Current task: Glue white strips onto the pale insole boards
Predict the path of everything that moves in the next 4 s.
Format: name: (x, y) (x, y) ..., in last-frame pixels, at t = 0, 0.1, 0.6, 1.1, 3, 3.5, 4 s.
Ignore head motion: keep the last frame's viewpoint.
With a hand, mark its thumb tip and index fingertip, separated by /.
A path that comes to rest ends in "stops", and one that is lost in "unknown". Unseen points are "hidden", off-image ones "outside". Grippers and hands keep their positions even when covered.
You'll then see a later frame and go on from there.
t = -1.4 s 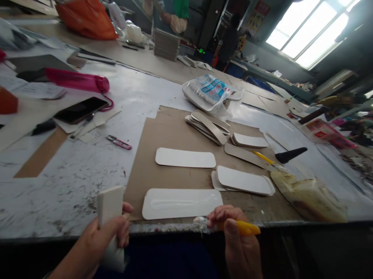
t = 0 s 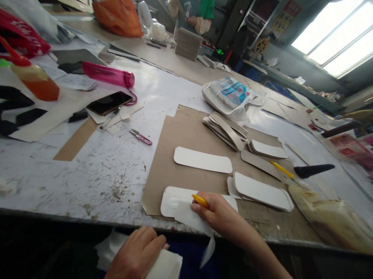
yellow-handled glue brush: (202, 202) (197, 199) (184, 193) (182, 194) (254, 213) (252, 211) (269, 231)
bundle of white strips: (162, 265) (162, 262) (161, 245) (162, 237) hidden hidden (132, 216)
thin white strip: (199, 225) (201, 222) (202, 220) (201, 221) (198, 210) (195, 209) (199, 202)
left hand: (160, 247)/(165, 245) (156, 242)/(164, 238) (155, 226)/(163, 225) (154, 220)/(165, 218) unknown
right hand: (193, 205)/(199, 213) (189, 202)/(194, 208) (179, 196)/(182, 200) (178, 198)/(182, 199) (240, 203)/(239, 202) (240, 207)/(244, 215) (249, 206)/(250, 214)

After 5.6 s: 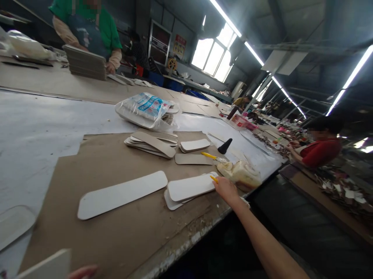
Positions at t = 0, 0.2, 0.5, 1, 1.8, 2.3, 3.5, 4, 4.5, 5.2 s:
yellow-handled glue brush: (218, 182) (218, 182) (218, 182) (216, 182) (193, 221) (166, 231) (196, 210) (199, 209) (190, 229) (160, 257)
bundle of white strips: hidden (138, 229) (154, 226) (154, 232) outside outside outside (100, 278) (99, 276) outside
pale insole board: (192, 187) (192, 187) (192, 187) (189, 189) (155, 235) stops
stack of pale insole boards: (190, 194) (190, 194) (192, 193) (189, 195) (156, 244) stops
right hand: (214, 182)/(216, 184) (215, 183)/(217, 184) (215, 182)/(217, 181) (211, 183)/(213, 189) (198, 208)/(188, 215) (161, 224)/(164, 225) (190, 204)/(192, 206) (195, 209)/(194, 205) (187, 226)/(181, 222) (161, 253)/(155, 254)

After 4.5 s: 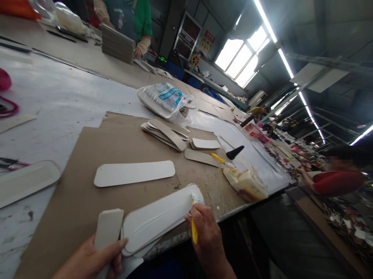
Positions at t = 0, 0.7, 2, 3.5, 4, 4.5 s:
yellow-handled glue brush: (194, 221) (165, 238) (204, 214) (165, 255) (167, 264) (161, 217)
bundle of white strips: (108, 239) (101, 254) (102, 250) outside outside outside
thin white strip: hidden hidden hidden (150, 239) (146, 278) (161, 236)
left hand: (135, 237)/(118, 261) (129, 238)/(119, 255) (131, 237)/(118, 259) (143, 274)/(150, 271) outside/(132, 272) (122, 271)/outside
right hand: (191, 217)/(187, 212) (166, 235)/(161, 234) (199, 213)/(196, 208) (145, 255)/(150, 259) (150, 274)/outside (154, 227)/(160, 230)

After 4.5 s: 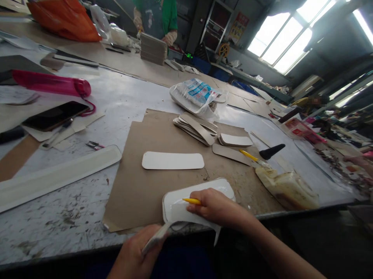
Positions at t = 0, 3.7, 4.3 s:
yellow-handled glue brush: (195, 201) (241, 182) (239, 201)
bundle of white strips: (154, 240) (167, 245) (117, 228)
pale insole board: (198, 199) (198, 199) (180, 202)
thin white strip: (195, 218) (198, 202) (180, 203)
left hand: (167, 235)/(166, 246) (162, 228)/(166, 233) (143, 210)/(139, 211)
right hand: (190, 208)/(195, 213) (235, 183)/(236, 187) (224, 186)/(227, 191)

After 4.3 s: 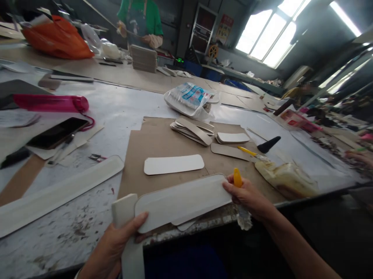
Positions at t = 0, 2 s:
yellow-handled glue brush: (240, 195) (212, 199)
pale insole board: (184, 202) (69, 214)
thin white strip: (184, 203) (69, 215)
right hand: (224, 183)/(228, 188) (212, 186)/(206, 195)

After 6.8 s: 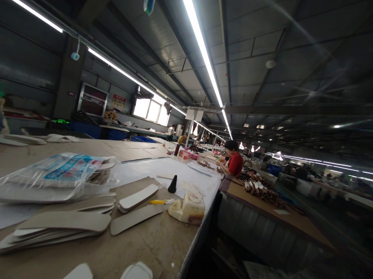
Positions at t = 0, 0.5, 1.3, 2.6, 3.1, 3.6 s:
yellow-handled glue brush: hidden outside outside outside (146, 255) (149, 271)

